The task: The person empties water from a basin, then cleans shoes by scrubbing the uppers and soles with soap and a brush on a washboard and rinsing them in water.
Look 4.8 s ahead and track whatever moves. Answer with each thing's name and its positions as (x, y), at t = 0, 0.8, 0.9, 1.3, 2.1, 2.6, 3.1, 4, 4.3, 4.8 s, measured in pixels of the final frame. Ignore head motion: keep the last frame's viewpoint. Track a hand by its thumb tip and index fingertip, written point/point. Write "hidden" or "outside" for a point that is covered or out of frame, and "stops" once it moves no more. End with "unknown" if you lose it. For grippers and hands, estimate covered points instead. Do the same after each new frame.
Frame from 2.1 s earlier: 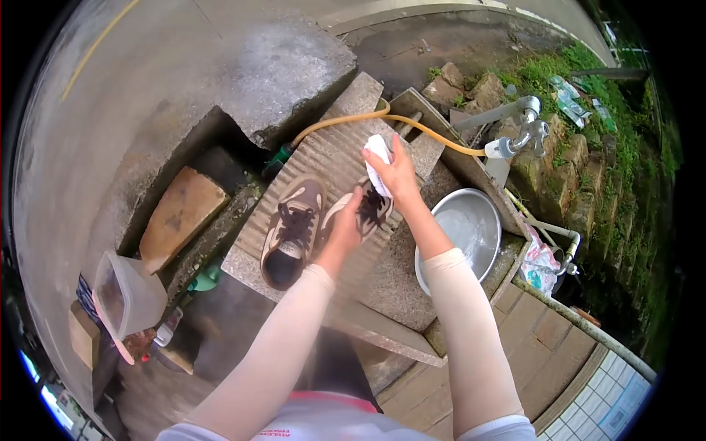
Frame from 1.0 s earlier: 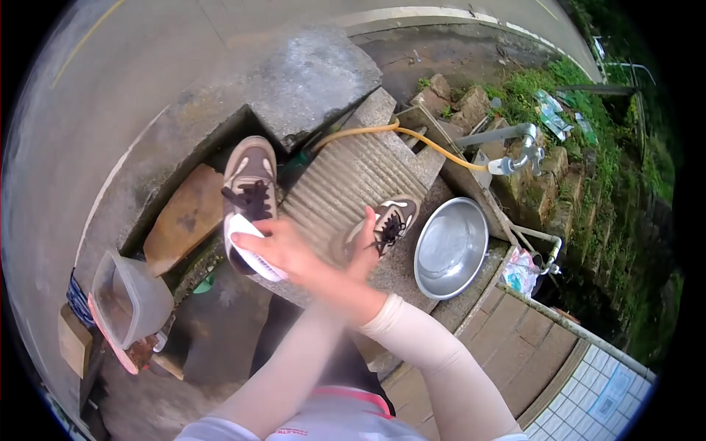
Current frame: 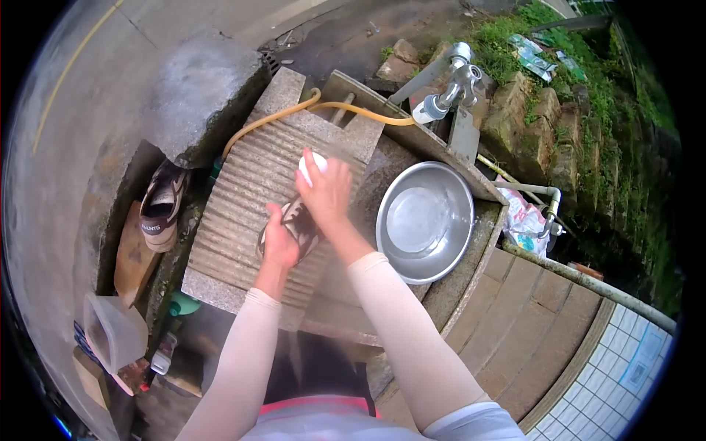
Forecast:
white scrubbing brush: (313, 171) (296, 194) (282, 205) (253, 206) (345, 241) (339, 218) (326, 178) (321, 165) (334, 217) (361, 201)
brown and beige sneaker: (293, 224) (266, 234) (283, 223) (292, 217) (294, 194) (292, 191) (287, 192) (286, 192) (291, 192) (309, 200)
left hand: (267, 200)/(307, 195) (289, 223)/(297, 217) (285, 224)/(297, 215) (298, 230)/(298, 222) (305, 178)/(286, 169) (302, 174)/(286, 171) (301, 172)/(286, 170) (300, 170)/(286, 170) (306, 169)/(287, 169) (305, 212)/(307, 202)
right hand: (299, 174)/(307, 151) (282, 207)/(285, 178) (280, 209)/(279, 180) (258, 210)/(253, 184) (327, 252)/(348, 227) (324, 229)/(339, 205) (313, 186)/(325, 165) (309, 171)/(318, 152) (321, 227)/(330, 203) (368, 190)/(360, 171)

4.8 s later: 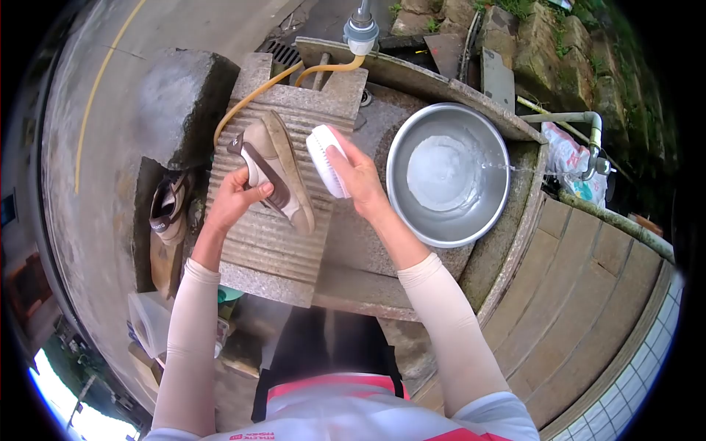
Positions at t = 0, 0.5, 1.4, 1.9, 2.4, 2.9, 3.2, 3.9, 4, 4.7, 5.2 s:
white scrubbing brush: (329, 161) (307, 234) (302, 199) (313, 195) (300, 171) (469, 186) (411, 178) (311, 179) (304, 112) (270, 186) (312, 127)
brown and beige sneaker: (275, 172) (277, 189) (290, 182) (300, 178) (299, 182) (277, 182) (280, 182) (293, 174) (298, 187) (286, 165) (249, 160)
left hand: (270, 185)/(275, 174) (255, 164)/(263, 163) (266, 148)/(277, 150) (282, 145)/(289, 150) (285, 147)/(291, 151) (265, 140)/(270, 141) (269, 142)/(272, 144) (287, 137)/(292, 136) (288, 134)/(293, 136) (242, 132)/(272, 135) (283, 171)/(289, 164)
right hand: (327, 147)/(326, 129) (297, 252)/(294, 218) (295, 217)/(288, 188) (304, 205)/(300, 177) (293, 186)/(289, 160) (458, 187)/(478, 173) (408, 174)/(418, 158) (298, 192)/(302, 165) (291, 117)/(298, 95) (262, 203)/(255, 177) (304, 110)/(317, 99)

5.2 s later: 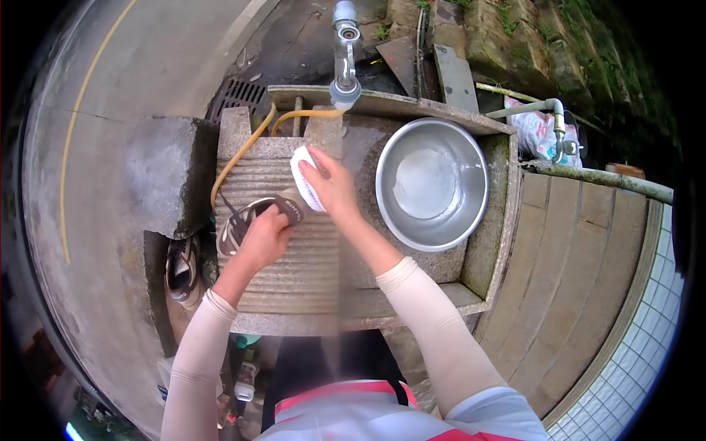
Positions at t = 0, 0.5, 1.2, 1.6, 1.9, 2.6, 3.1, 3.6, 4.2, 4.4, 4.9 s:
white scrubbing brush: (308, 179) (284, 192) (300, 240) (296, 183) (309, 179) (319, 246) (317, 195) (300, 207) (314, 224) (304, 169) (323, 207)
brown and beige sneaker: (258, 222) (256, 228) (259, 225) (261, 229) (276, 220) (281, 216) (274, 210) (265, 207) (280, 210) (292, 229) (297, 239)
left hand: (292, 225)/(296, 217) (254, 219)/(290, 209) (251, 218)/(287, 210) (306, 218)/(291, 210) (302, 205)/(299, 199) (297, 190)/(295, 188) (272, 174)/(279, 173) (248, 178)/(262, 175) (269, 185)/(276, 184) (291, 201)/(294, 198) (304, 219)/(305, 214)
right hand: (298, 165)/(305, 150) (274, 201)/(280, 181) (289, 244)/(291, 220) (283, 176)/(286, 163) (298, 175)/(300, 154) (313, 245)/(323, 225) (304, 202)/(321, 178) (280, 214)/(292, 191) (298, 232)/(308, 212) (294, 185)/(298, 160) (311, 220)/(318, 191)

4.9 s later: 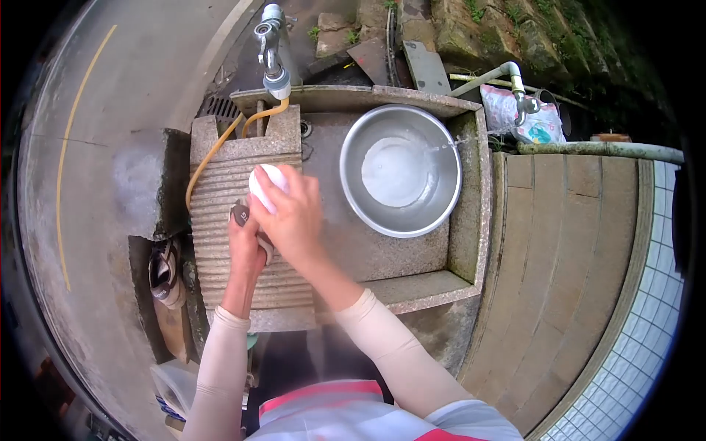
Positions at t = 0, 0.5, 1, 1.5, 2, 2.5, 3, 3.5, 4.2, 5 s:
white scrubbing brush: (267, 186) (419, 183) (250, 167) (247, 167) (242, 184) (246, 144) (246, 141) (254, 147) (415, 165) (253, 187)
brown and beige sneaker: (254, 224) (236, 189) (238, 187) (240, 191) (261, 229) (261, 204) (260, 203) (261, 200) (262, 200) (264, 190)
left hand: (258, 204)/(259, 200) (246, 215)/(243, 205) (270, 209)/(269, 202) (268, 219)/(269, 217) (249, 263)/(241, 248) (280, 240)/(239, 216) (278, 240)/(239, 222) (278, 240)/(238, 222) (272, 243)/(231, 218) (278, 215)/(240, 189)
right hand: (257, 200)/(259, 171) (407, 188)/(420, 173) (244, 183)/(238, 162) (241, 181)/(237, 161) (239, 200)/(227, 181) (242, 155)/(239, 139) (240, 152)/(237, 136) (247, 158)/(244, 140) (406, 170)/(415, 153) (250, 201)/(242, 181)

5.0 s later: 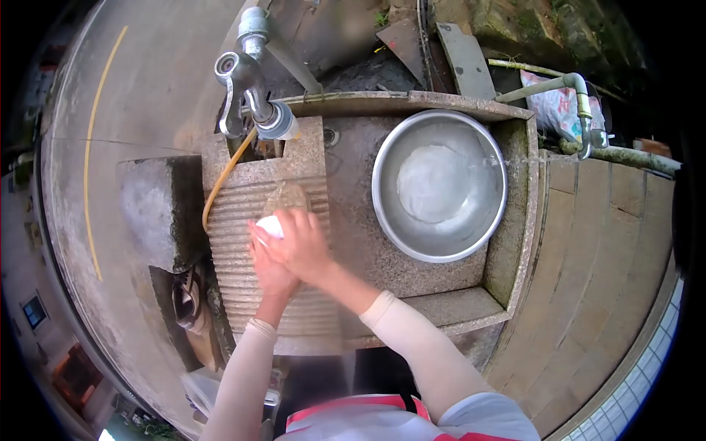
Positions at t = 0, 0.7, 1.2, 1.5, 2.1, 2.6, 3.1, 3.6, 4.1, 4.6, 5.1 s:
white scrubbing brush: (270, 229) (253, 169) (241, 177) (278, 211) (421, 192) (307, 234) (313, 249) (448, 196) (246, 244) (246, 229) (236, 182)
brown and beige sneaker: (286, 220) (280, 219) (276, 220) (286, 225) (292, 232) (284, 263) (270, 218) (269, 223) (276, 240) stops
left hand: (303, 247)/(258, 221) (305, 247)/(255, 228) (301, 247)/(251, 226) (305, 247)/(257, 223) (317, 231)/(266, 195) (307, 252)/(292, 212) (268, 292)/(308, 272) (300, 264)/(245, 244) (296, 283)/(253, 261) (299, 284)/(251, 257) (300, 290)/(252, 255)
right hand: (267, 243)/(256, 225) (250, 182)/(247, 164) (242, 192)/(235, 174) (273, 223)/(265, 204) (410, 198)/(422, 178) (293, 250)/(295, 217) (304, 246)/(311, 216) (438, 196)/(453, 179) (248, 256)/(231, 242) (247, 242)/(228, 229) (231, 193)/(223, 173)

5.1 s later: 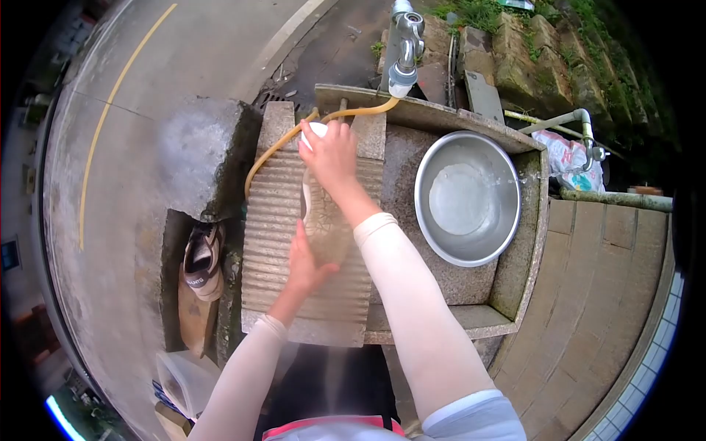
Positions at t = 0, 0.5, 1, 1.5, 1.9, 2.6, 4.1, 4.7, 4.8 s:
white scrubbing brush: (314, 135) (316, 139) (300, 145) (320, 162) (299, 138) (359, 222) (315, 129) (317, 176) (336, 226)
left hand: (335, 267)/(296, 219) (336, 266)/(295, 221) (333, 267)/(293, 222) (337, 264)/(295, 220) (336, 267)/(294, 221) (335, 265)/(295, 221) (314, 253)/(298, 223) stops
right hand: (304, 144)/(306, 122) (305, 148)/(305, 127) (291, 163)/(286, 141) (311, 173)/(307, 150) (292, 157)/(288, 135) (362, 230)/(359, 209) (306, 147)/(308, 127) (312, 191)/(306, 167) (336, 237)/(330, 215)

